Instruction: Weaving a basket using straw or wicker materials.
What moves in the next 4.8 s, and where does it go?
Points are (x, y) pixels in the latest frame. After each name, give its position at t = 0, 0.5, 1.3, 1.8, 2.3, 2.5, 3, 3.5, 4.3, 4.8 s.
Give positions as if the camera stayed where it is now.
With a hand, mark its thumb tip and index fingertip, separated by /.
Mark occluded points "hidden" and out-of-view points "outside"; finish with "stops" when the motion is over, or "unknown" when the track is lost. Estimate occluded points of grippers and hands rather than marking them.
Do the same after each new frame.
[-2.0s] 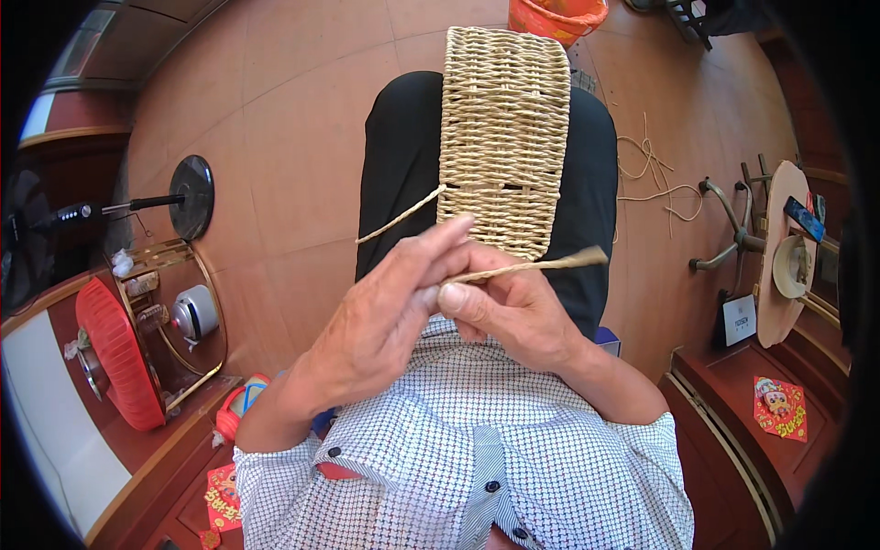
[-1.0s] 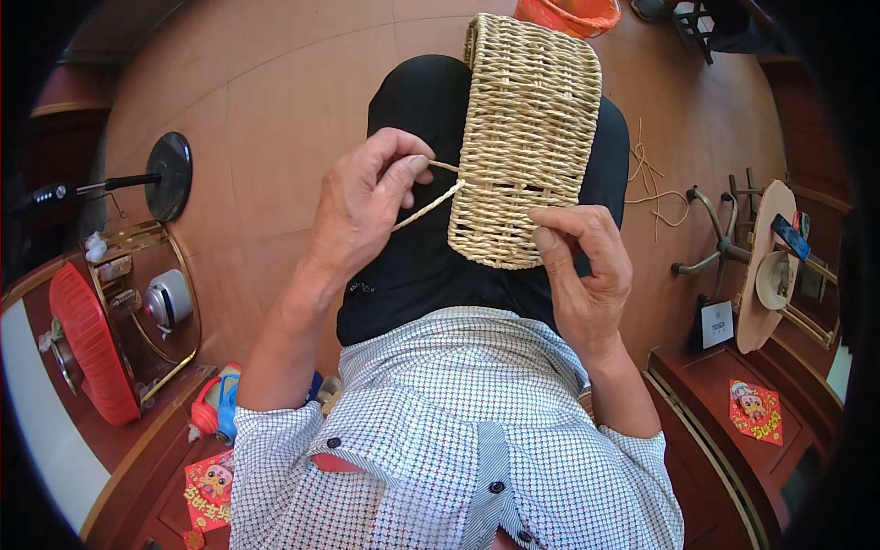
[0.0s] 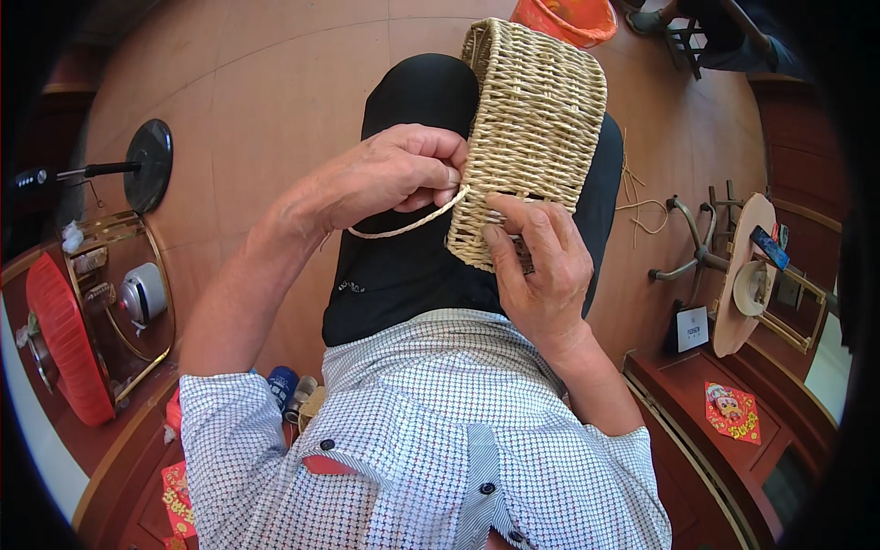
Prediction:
woven straw basket: (532, 137) (532, 135) (519, 135) (510, 124) (512, 122) (507, 128) (536, 150) (516, 142) stops
twisted straw cord: (364, 234) (363, 231) (361, 234) (379, 226) (384, 222) (383, 222) (396, 154) (402, 149) (396, 142) (405, 142)
left hand: (459, 174)/(472, 184) (453, 176)/(475, 185) (424, 180)/(443, 181) (423, 164)/(426, 175) (428, 167)/(438, 173) (418, 162)/(423, 168) (475, 213)/(489, 185) (454, 186)/(469, 155) (452, 186)/(458, 185) (456, 196)/(481, 187)
right hand: (497, 230)/(499, 208) (491, 218)/(501, 199) (466, 212)/(475, 203) (461, 202)/(468, 191) (458, 210)/(467, 194) (460, 214)/(466, 197) (591, 208)/(601, 186) (544, 220)/(537, 181) (517, 206)/(490, 168) (515, 206)/(488, 168)

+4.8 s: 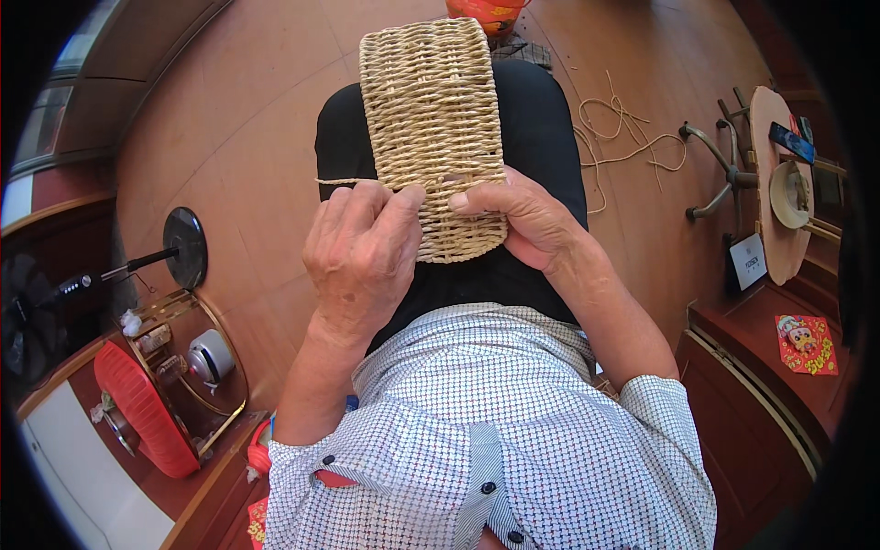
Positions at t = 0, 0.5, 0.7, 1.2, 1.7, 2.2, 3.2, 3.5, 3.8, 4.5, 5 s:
left hand: (402, 209)/(414, 193) (402, 213)/(415, 189) (404, 214)/(416, 190) (405, 201)/(414, 182) (412, 190)/(412, 180) (414, 189)/(414, 179) (440, 190)/(440, 180) (437, 190)/(437, 180) (456, 182)/(453, 173) (457, 184)/(470, 175) (450, 193)/(481, 170)
right hand: (457, 198)/(434, 170) (455, 198)/(432, 169) (457, 196)/(434, 169) (457, 198)/(430, 173) (455, 205)/(434, 172) (457, 204)/(445, 168) (463, 210)/(446, 163) (482, 207)/(453, 163) (504, 180)/(469, 155) (497, 181)/(471, 163) (517, 177)/(501, 152)

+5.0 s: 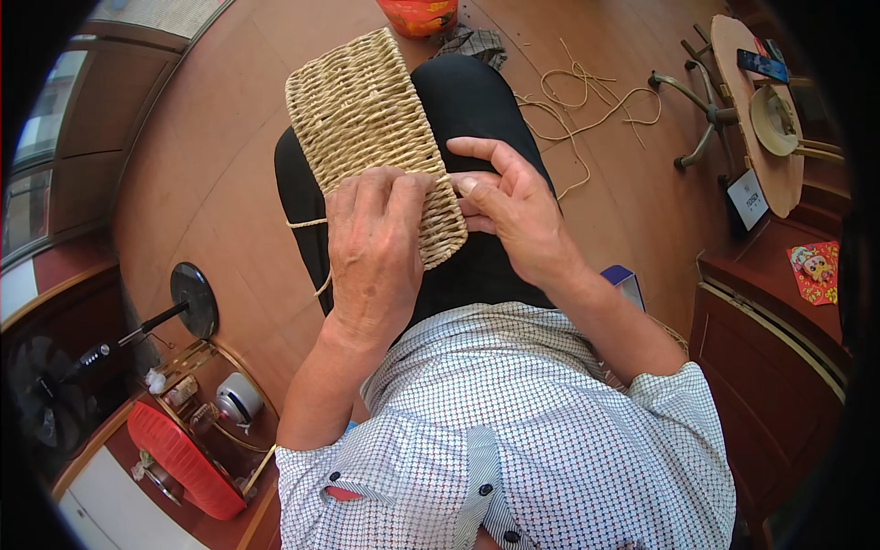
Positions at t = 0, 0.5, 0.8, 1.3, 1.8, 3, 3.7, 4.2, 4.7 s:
woven straw basket: (371, 146) (369, 145) (370, 145) (385, 156) (385, 156) (394, 154) (395, 155) (386, 159) (378, 148)
twisted straw cord: (300, 224) (302, 223) (302, 224) (550, 143) (298, 287) (478, 171) (485, 165) (490, 165) (474, 160)
left hand: (406, 207)/(428, 178) (420, 185)/(430, 162) (420, 189)/(429, 158) (248, 220)/(235, 200) (229, 207)/(242, 187) (353, 215)/(364, 222) (350, 209)/(363, 205) (370, 191)/(363, 181) (465, 168)/(457, 156)
right hand: (469, 174)/(453, 152) (451, 172)/(431, 168) (454, 176)/(447, 174) (687, 121)/(685, 125) (486, 164)/(473, 124) (477, 159)/(476, 134) (487, 147)/(510, 130) (499, 145)/(516, 140) (479, 139)/(491, 125)

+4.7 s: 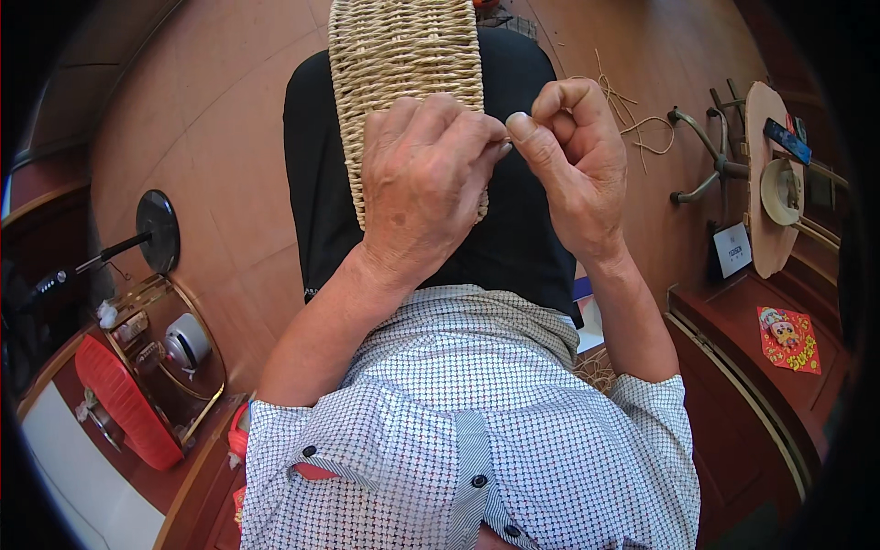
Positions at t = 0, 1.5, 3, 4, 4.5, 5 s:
woven straw basket: (408, 99) (407, 110) (407, 110) (413, 112) stops
twisted straw cord: (509, 139) (495, 98) (430, 147) (524, 114) (535, 120) (535, 120)
left hand: (494, 145)/(492, 131) (421, 156)/(416, 156) (383, 204)/(375, 206) (403, 177)/(407, 150) (412, 178)/(419, 153) (402, 180)/(402, 149)
right hand: (523, 119)/(538, 110) (478, 140)/(490, 122) (490, 145)/(498, 118) (465, 165)/(471, 126) (465, 155)/(470, 119) (461, 143)/(480, 128)

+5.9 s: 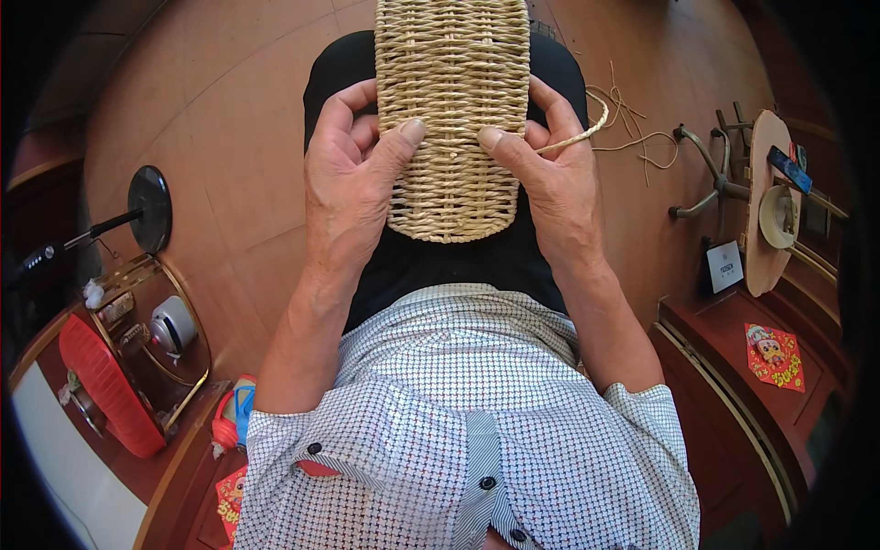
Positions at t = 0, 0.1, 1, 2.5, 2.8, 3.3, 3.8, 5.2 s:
left hand: (417, 118)/(394, 89) (420, 124)/(398, 91) (420, 143)/(412, 106) (421, 199)/(402, 151) (401, 216)/(392, 161) (400, 203)/(388, 154) (392, 201)/(389, 155) (392, 243)/(394, 249)
right hand: (493, 129)/(516, 82) (490, 134)/(514, 84) (495, 158)/(519, 88) (483, 203)/(508, 132) (492, 202)/(515, 132) (486, 204)/(511, 130) (496, 207)/(513, 129) (607, 160)/(606, 163)

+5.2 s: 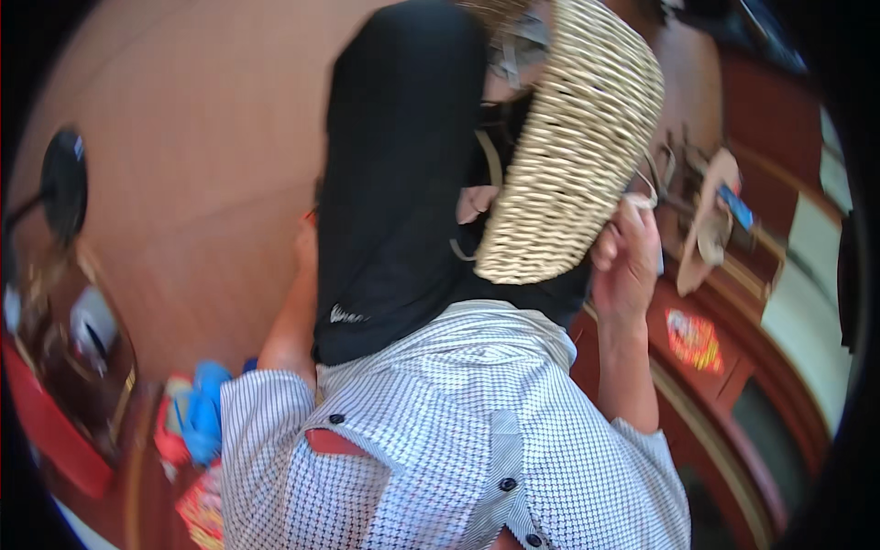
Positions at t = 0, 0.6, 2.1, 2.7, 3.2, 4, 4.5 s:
woven straw basket: (575, 144) (575, 144) (575, 144) (575, 144) (575, 144) (604, 139) (688, 104)
twisted straw cord: (646, 201) (652, 212) (690, 246) (696, 233) (600, 213) (683, 279) (683, 279)
orange-handled scissors: (309, 216) (233, 158) (547, 252) (543, 272) (230, 132) hidden hidden
left hand: (339, 213)/(340, 219) (256, 150)/(255, 162) (571, 297)/(555, 292) (561, 315)/(548, 307) (246, 141)/(246, 141) (252, 99)/(266, 94) (668, 65)/(643, 50)
right hand: (636, 211)/(631, 211) (628, 207)/(618, 208) (634, 210)/(622, 203) (672, 207)/(664, 204) (594, 221)/(594, 210) (606, 183)/(575, 132) (696, 147)/(676, 106)

